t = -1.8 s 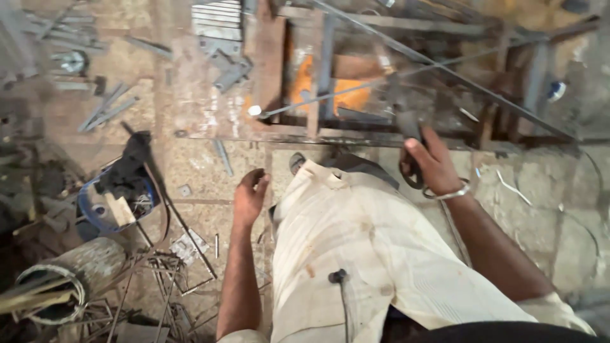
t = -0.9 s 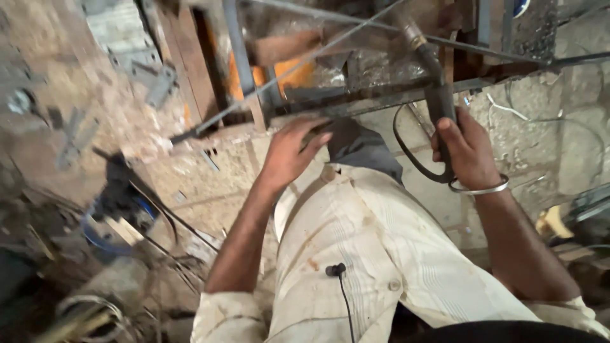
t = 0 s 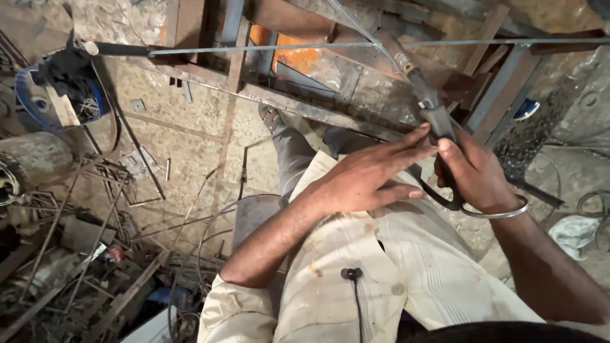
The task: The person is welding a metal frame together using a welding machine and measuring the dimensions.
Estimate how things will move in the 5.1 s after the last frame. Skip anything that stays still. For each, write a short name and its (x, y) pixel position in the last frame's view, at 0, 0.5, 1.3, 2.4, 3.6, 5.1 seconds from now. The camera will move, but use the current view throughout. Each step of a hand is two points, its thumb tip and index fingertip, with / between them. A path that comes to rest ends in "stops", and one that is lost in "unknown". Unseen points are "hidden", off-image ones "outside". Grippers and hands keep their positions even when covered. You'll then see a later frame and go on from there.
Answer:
left hand: (418, 197)/(435, 142) (416, 195)/(430, 140) (412, 188)/(427, 140) (412, 187)/(424, 135) stops
right hand: (443, 139)/(433, 125) (439, 136)/(428, 129) (436, 135)/(427, 129) (433, 133)/(426, 125) (434, 135)/(423, 127) (436, 130)/(420, 112)

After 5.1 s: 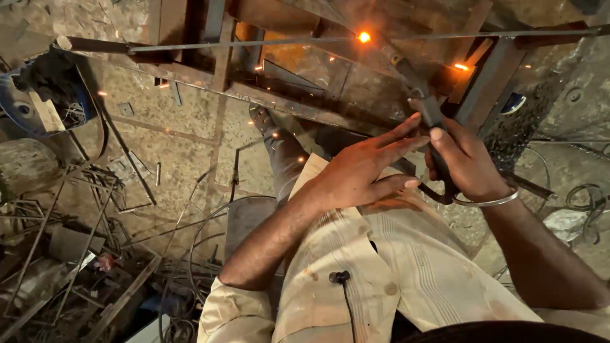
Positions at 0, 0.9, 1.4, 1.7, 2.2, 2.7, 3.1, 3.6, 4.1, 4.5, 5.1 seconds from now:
black MIG welding torch: (426, 106) (426, 105) (422, 104) (424, 108) (414, 115) (417, 118) (400, 108) (396, 105) (397, 103) stops
left hand: (414, 187)/(427, 135) (413, 189)/(426, 136) (410, 187)/(421, 136) (409, 188)/(424, 137) (401, 194)/(413, 142) (384, 190)/(396, 143) (369, 171)/(382, 121) (360, 165)/(385, 116) (363, 166)/(382, 115) (366, 163)/(384, 112) (368, 165)/(389, 115)
right hand: (435, 130)/(417, 112) (434, 133)/(422, 127) (432, 131)/(418, 122) (430, 133)/(416, 115) (421, 140)/(407, 126) (422, 142)/(410, 133) (401, 139)/(409, 126) (393, 130)/(410, 113) (394, 128)/(408, 114) stops

